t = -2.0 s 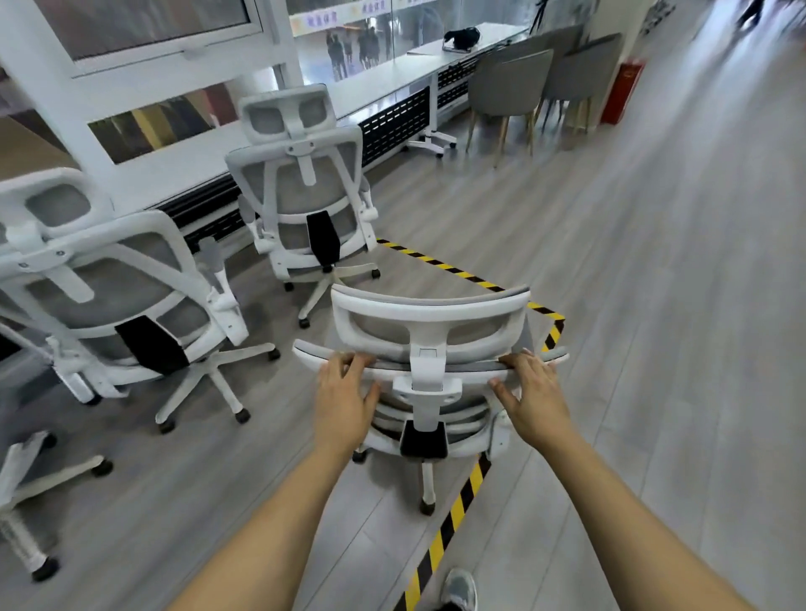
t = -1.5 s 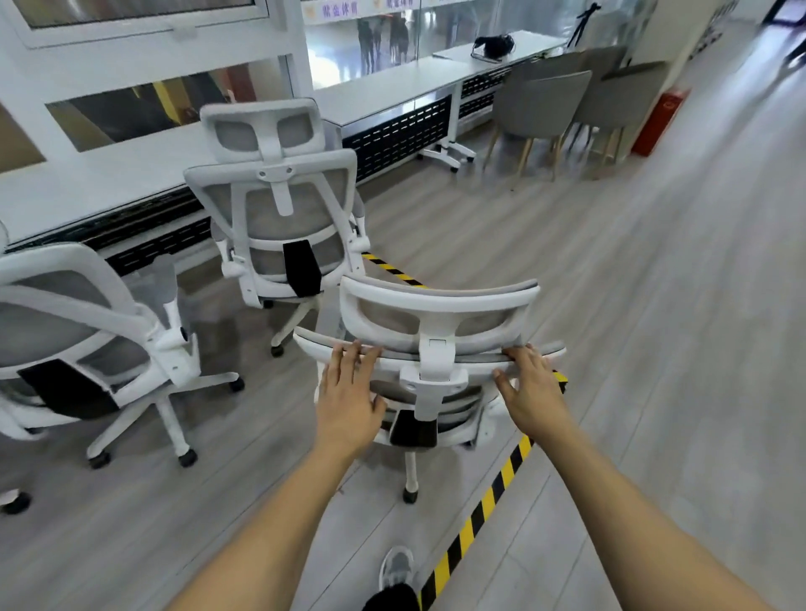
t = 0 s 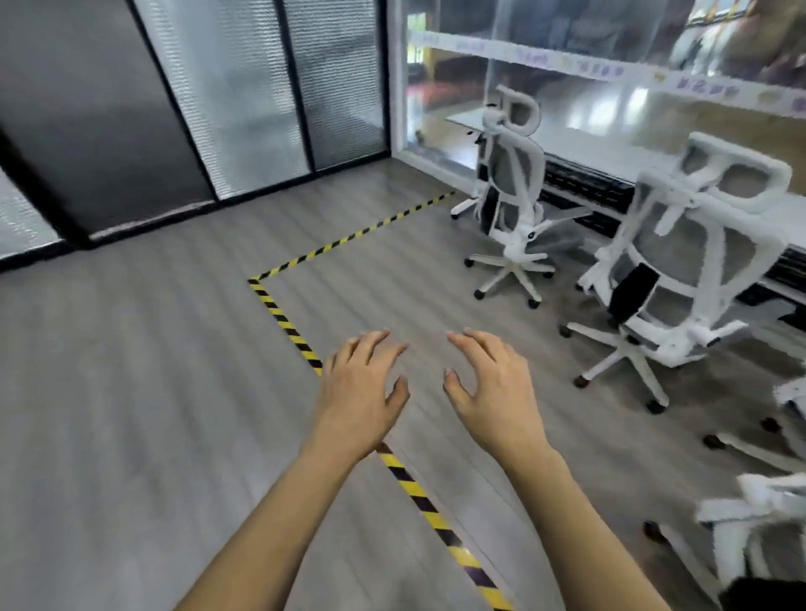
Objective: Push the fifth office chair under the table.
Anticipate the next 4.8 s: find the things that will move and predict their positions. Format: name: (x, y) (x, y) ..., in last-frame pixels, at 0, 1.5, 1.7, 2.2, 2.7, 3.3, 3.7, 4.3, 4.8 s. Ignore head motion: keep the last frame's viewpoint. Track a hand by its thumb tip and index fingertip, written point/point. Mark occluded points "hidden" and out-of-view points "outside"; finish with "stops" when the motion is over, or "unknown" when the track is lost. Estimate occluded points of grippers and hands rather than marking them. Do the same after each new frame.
left hand: (388, 374)/(388, 344) outside outside outside outside outside outside outside outside
right hand: (436, 370)/(437, 335) outside outside outside outside outside outside outside outside

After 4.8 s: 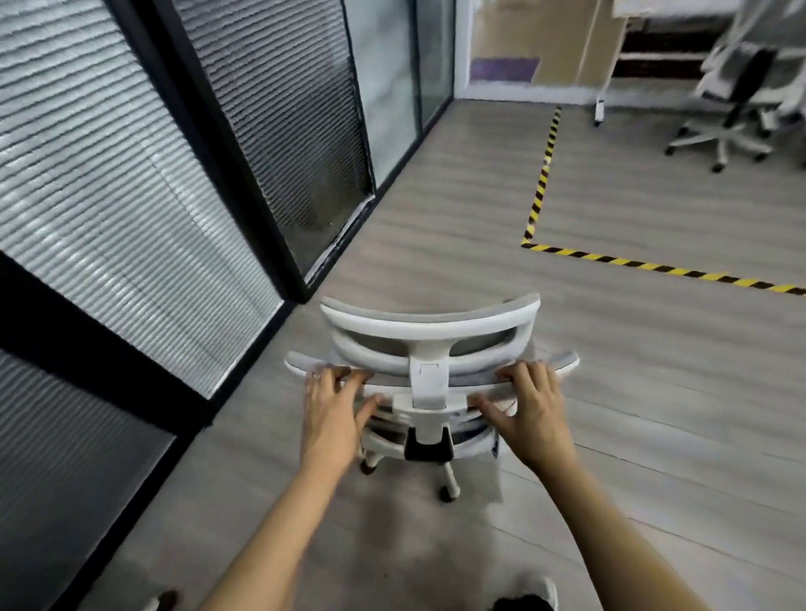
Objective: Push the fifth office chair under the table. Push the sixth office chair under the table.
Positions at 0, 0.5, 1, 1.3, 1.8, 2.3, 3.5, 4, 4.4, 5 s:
white mesh office chair: (428, 397) (656, 330) outside outside outside outside outside outside outside hidden
left hand: (388, 392)/(379, 372) (646, 297)/(638, 278) outside outside outside outside outside outside outside outside
right hand: (486, 393)/(512, 380) (747, 327)/(785, 318) outside outside outside outside outside outside outside outside

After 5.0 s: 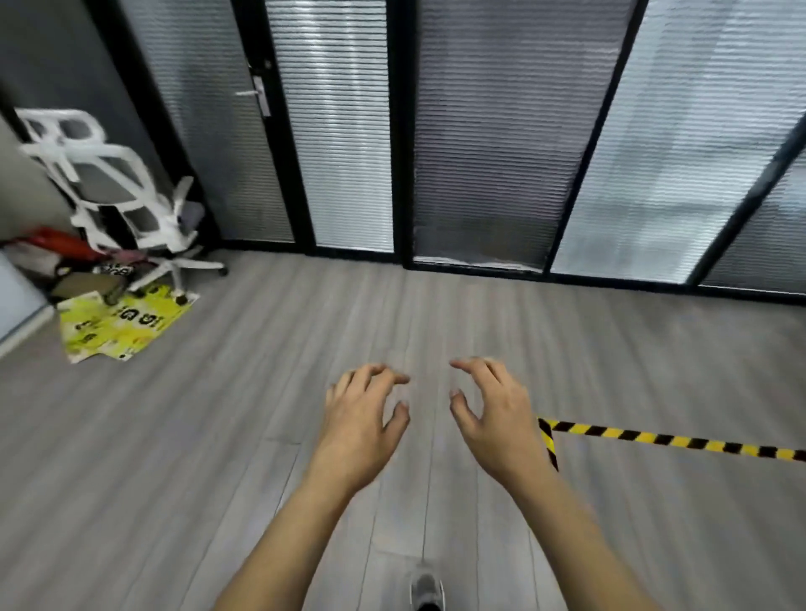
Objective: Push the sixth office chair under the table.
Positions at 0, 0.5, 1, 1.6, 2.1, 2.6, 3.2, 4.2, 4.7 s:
white mesh office chair: (113, 199) (113, 199) (113, 199) (113, 199) (113, 199) (114, 197) (120, 213) (169, 276) (227, 338)
left hand: (396, 392)/(398, 372) (200, 258)/(202, 253) (77, 201)/(81, 202) (32, 155)/(35, 156) outside (20, 142)/(23, 135) (24, 148)/(31, 152) (67, 189)/(80, 188) (126, 228)/(143, 228)
right hand: (446, 383)/(443, 356) (238, 249)/(232, 235) (116, 197)/(110, 189) (55, 147)/(50, 143) (33, 138)/(32, 134) (66, 143)/(79, 142) (58, 154)/(75, 157) (52, 207)/(62, 221) (92, 259)/(93, 277)

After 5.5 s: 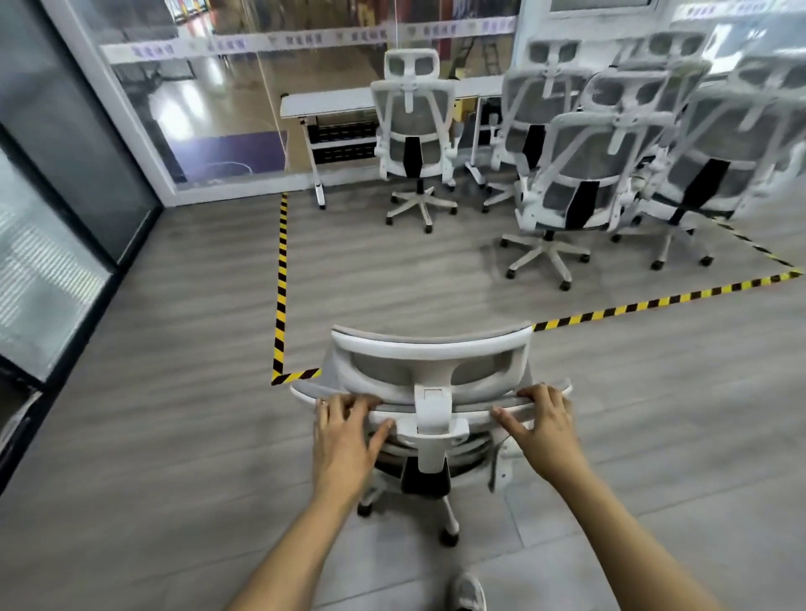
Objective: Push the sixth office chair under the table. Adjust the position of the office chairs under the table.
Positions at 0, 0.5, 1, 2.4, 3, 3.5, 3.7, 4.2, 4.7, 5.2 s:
white mesh office chair: (431, 426) (443, 296) (440, 228) (473, 278) (473, 278) (473, 278) (473, 278) (473, 278) hidden hidden
left hand: (388, 420)/(379, 404) (411, 243)/(413, 239) (414, 189)/(413, 173) (349, 123)/(350, 123) (307, 111)/(309, 110) (317, 88)/(319, 86) (322, 81)/(325, 79) (344, 66)/(347, 64) (384, 71)/(384, 69) (392, 79)/(387, 83)
right hand: (495, 412)/(517, 400) (488, 240)/(502, 238) (474, 174)/(487, 174) (376, 125)/(375, 119) (333, 113)/(333, 106) (339, 93)/(340, 86) (346, 85)/(347, 79) (369, 68)/(372, 64) (418, 75)/(423, 72) (424, 78)/(431, 83)

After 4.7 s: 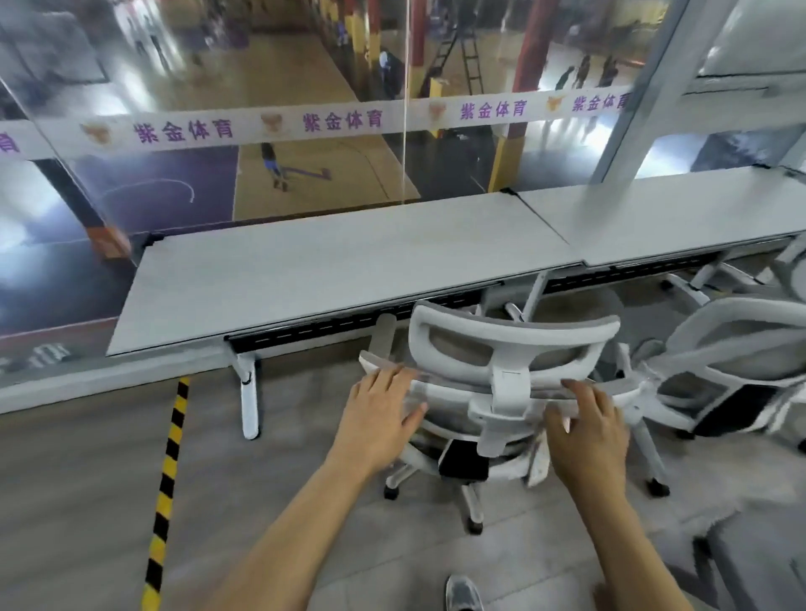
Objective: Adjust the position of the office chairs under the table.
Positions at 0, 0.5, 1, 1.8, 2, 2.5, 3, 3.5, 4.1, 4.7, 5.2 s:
white mesh office chair: (489, 413) (485, 424) (420, 447) (402, 436) (407, 435) (411, 433) (411, 432) (336, 413) stops
white mesh office chair: (733, 372) (733, 372) (733, 372) (733, 372) (733, 372) (733, 372) (733, 372) (733, 372) (733, 372) (777, 360) (767, 380)
left hand: (426, 399)/(419, 371) (454, 410)/(425, 398) (373, 466)/(345, 452) (360, 456)/(330, 442) (365, 450)/(334, 438) (369, 446)/(339, 433) (367, 459)/(348, 443) (559, 403)/(559, 388) (769, 341)/(763, 334) (802, 309)/(785, 294) outside/(796, 332)
right hand: (555, 405)/(567, 386) (568, 402)/(577, 393) (492, 440)/(505, 416) (475, 424)/(487, 398) (477, 419)/(489, 393) (480, 416)/(494, 393) (483, 421)/(495, 393) (603, 377)/(606, 352) outside outside outside

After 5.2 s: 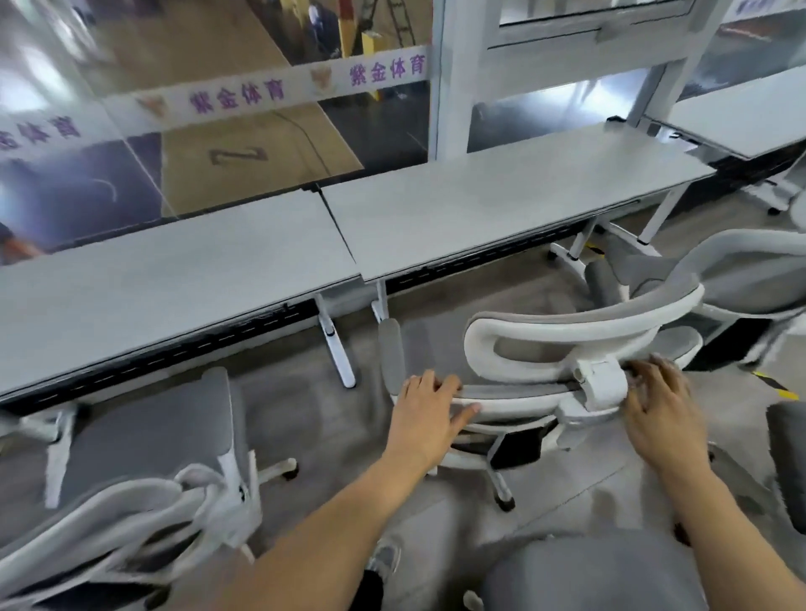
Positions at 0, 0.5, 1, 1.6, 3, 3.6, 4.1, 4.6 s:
white mesh office chair: (542, 401) (470, 426) (444, 413) (434, 402) (425, 380) stops
left hand: (475, 406)/(454, 397) (391, 456)/(375, 442) (359, 442)/(350, 425) (347, 431)/(336, 412) outside unknown
right hand: (628, 384)/(628, 369) (547, 396)/(543, 384) (517, 382)/(512, 365) (504, 379)/(500, 356) outside unknown

